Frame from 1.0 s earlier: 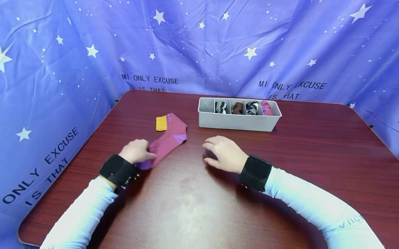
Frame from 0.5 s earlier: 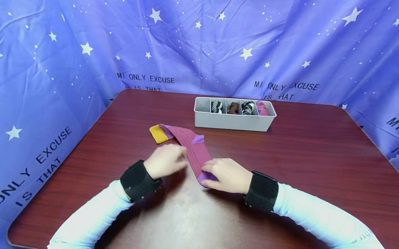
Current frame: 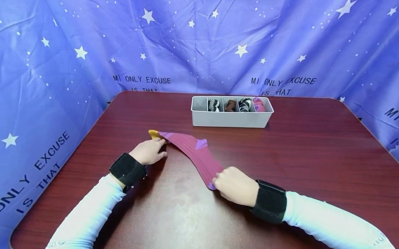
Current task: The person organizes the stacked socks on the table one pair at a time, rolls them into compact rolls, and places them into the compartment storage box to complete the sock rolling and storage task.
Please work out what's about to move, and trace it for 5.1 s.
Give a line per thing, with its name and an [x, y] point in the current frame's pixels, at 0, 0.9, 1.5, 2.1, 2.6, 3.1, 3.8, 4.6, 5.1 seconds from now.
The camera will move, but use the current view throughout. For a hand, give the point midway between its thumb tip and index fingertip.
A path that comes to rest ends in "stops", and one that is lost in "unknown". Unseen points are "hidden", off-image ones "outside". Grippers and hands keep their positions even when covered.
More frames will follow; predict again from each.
magenta socks with yellow cuffs: [196, 153] [226, 165] [233, 185] [234, 179] [233, 176] [234, 176] [233, 176] [230, 174] [230, 173]
left hand: [171, 149] [194, 206] [217, 244] [232, 235] [227, 218] [223, 220] [222, 221] [223, 211] [227, 213]
right hand: [228, 188] [266, 132] [244, 125] [241, 159] [238, 164] [245, 229] [250, 230] [244, 217] [246, 216]

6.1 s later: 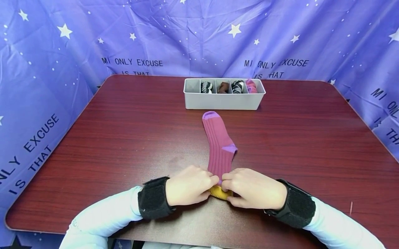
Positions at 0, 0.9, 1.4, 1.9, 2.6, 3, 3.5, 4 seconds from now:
magenta socks with yellow cuffs: [220, 154] [217, 158] [215, 162] [216, 161] [215, 166] [216, 167] [216, 168] [214, 171]
left hand: [215, 190] [217, 187] [215, 191] [219, 184] [217, 181] [217, 185] [212, 182] [209, 177]
right hand: [234, 197] [234, 190] [233, 200] [233, 186] [229, 193] [231, 188] [227, 187] [224, 184]

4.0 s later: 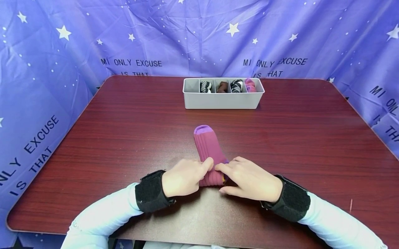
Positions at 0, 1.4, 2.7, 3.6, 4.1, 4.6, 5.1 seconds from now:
magenta socks with yellow cuffs: [213, 170] [216, 170] [216, 175] [213, 170] [213, 170] [211, 174] [213, 179]
left hand: [208, 176] [216, 178] [216, 181] [215, 179] [215, 171] [214, 170] [212, 179]
right hand: [224, 183] [228, 177] [226, 181] [223, 178] [222, 173] [221, 174] [221, 181]

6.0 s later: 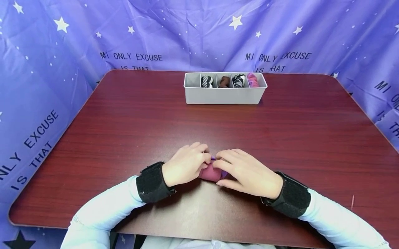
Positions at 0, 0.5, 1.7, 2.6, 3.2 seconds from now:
magenta socks with yellow cuffs: [211, 172] [209, 171] [211, 163] [213, 129] [205, 106]
left hand: [212, 166] [210, 165] [219, 157] [218, 130] [210, 100]
right hand: [221, 177] [222, 182] [219, 164] [221, 127] [233, 94]

